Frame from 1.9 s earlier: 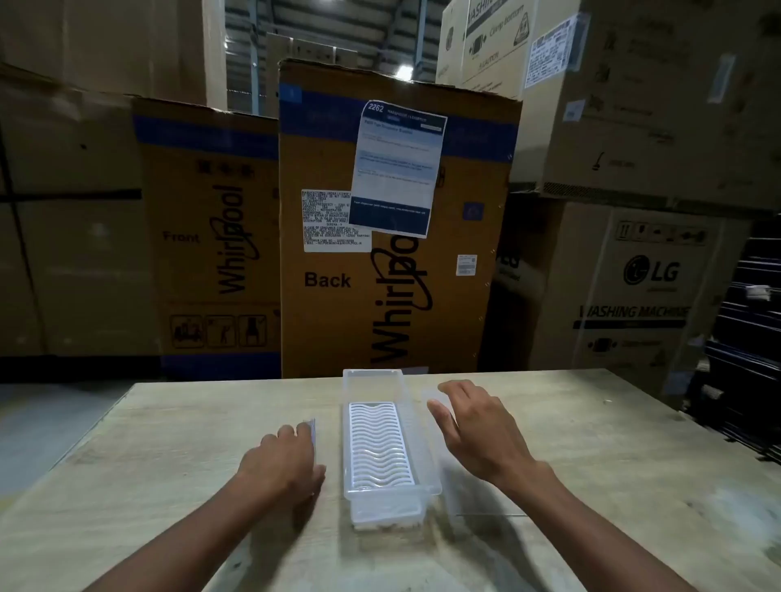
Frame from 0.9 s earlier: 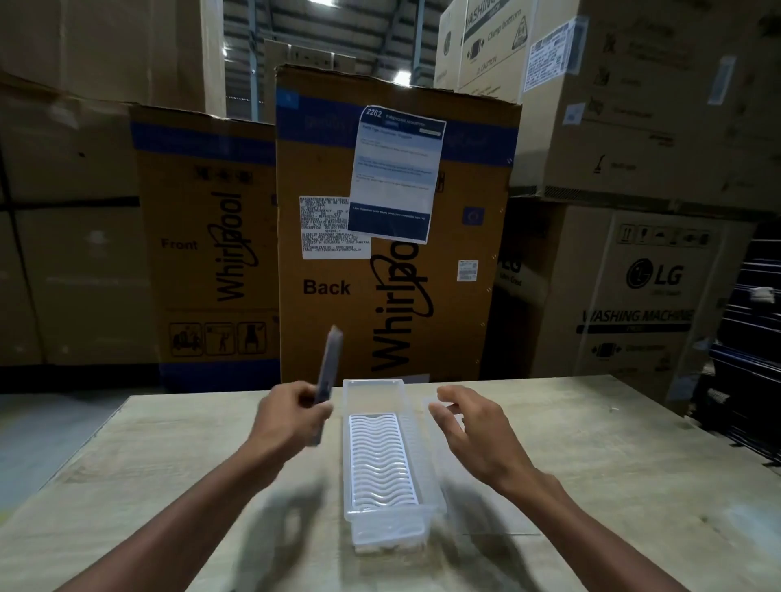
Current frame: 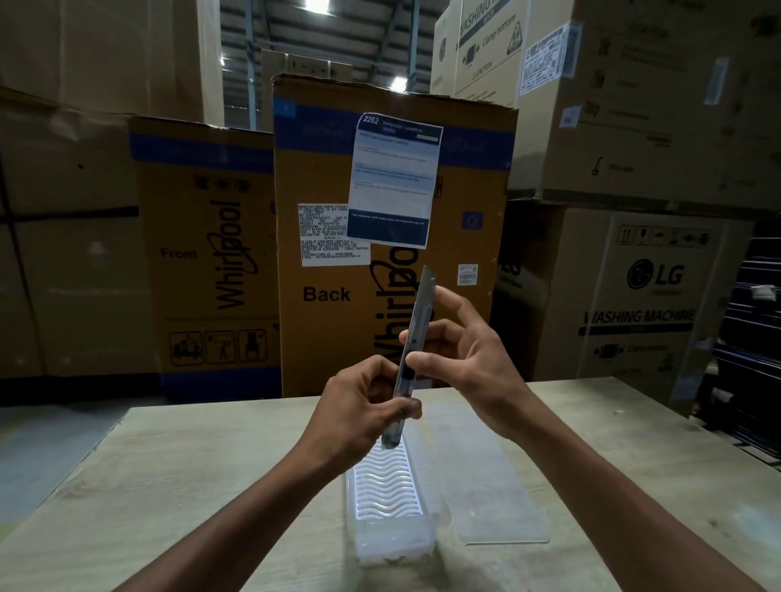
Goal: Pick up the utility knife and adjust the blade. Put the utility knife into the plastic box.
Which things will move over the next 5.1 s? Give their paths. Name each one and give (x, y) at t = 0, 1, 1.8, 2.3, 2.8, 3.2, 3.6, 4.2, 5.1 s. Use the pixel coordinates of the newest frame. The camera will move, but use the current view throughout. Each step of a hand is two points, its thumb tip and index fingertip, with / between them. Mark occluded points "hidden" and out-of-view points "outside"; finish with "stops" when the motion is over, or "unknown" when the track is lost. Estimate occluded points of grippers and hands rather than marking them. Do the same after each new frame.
metal utility knife: (408, 361) (419, 355) (422, 350) (425, 320) (412, 313) (401, 307) (395, 313) (384, 338) (376, 445)
left hand: (420, 405)/(409, 387) (428, 411)/(416, 394) (430, 401)/(419, 385) (433, 369)/(431, 331) (402, 310)/(432, 321) (399, 311)/(418, 307) (397, 313)/(412, 311) (382, 334)/(397, 333) (366, 367)/(329, 306)
right hand: (407, 359)/(428, 286) (429, 320)/(453, 245) (425, 329)/(444, 253) (420, 331)/(447, 248) (402, 352)/(437, 265) (396, 358)/(414, 311) (397, 352)/(402, 324) (377, 378)/(381, 347) (383, 462)/(385, 451)

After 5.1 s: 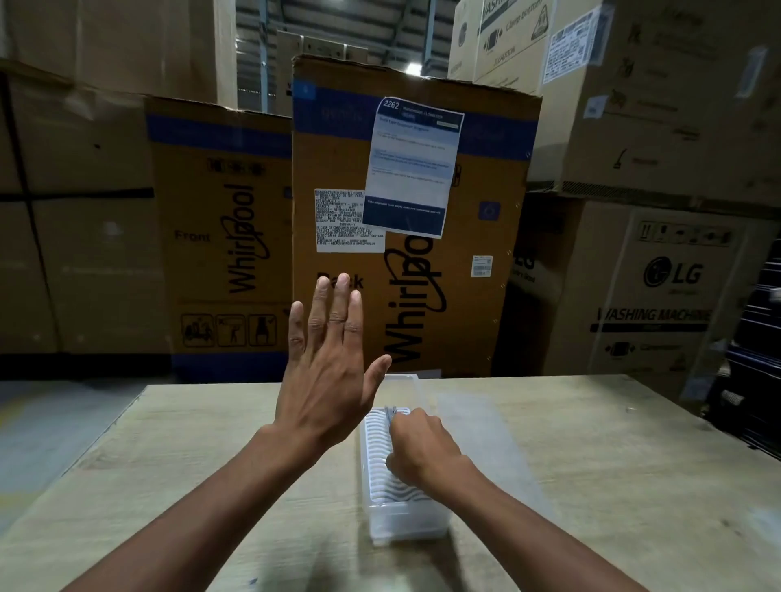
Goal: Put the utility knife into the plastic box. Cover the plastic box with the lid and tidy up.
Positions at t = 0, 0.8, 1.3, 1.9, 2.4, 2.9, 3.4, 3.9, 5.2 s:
metal utility knife: (394, 430) (395, 453) stops
clear plastic box with white ribbed insert: (402, 466) (402, 466) (402, 466) (402, 466) (404, 464) (409, 466) (390, 456) (390, 454) (399, 470)
translucent plastic lid: (488, 452) (488, 452) (484, 453) (460, 390) (408, 431) (405, 437) (391, 431) (390, 433) (398, 448)
left hand: (386, 353)/(351, 291) (382, 363)/(348, 301) (390, 376)/(363, 319) (365, 389)/(350, 348) (365, 425)/(358, 405) (367, 425)/(360, 411) (354, 418)/(354, 400) (365, 422)/(366, 401) (374, 428)/(371, 420)
right hand: (398, 448)/(399, 437) (429, 379)/(430, 390) (446, 459)/(476, 442) (434, 383)/(456, 382) (374, 410)/(406, 419) (368, 435)/(399, 421) (408, 422)/(409, 407) (410, 427)/(406, 418) (412, 412)/(417, 421)

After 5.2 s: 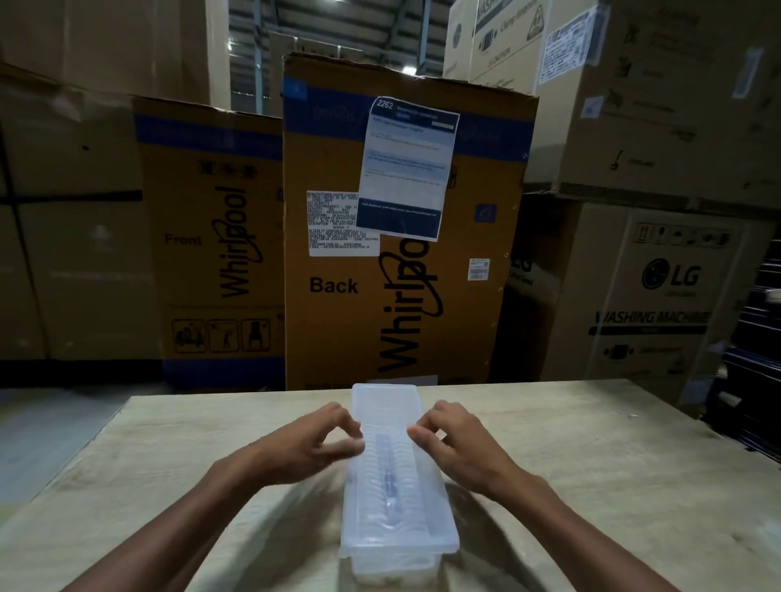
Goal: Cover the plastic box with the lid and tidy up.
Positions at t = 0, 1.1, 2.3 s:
left hand: (368, 443)/(365, 433) (379, 418)/(368, 399) (398, 423)/(382, 410)
right hand: (408, 425)/(414, 434) (394, 416)/(406, 400) (412, 433)/(411, 431)

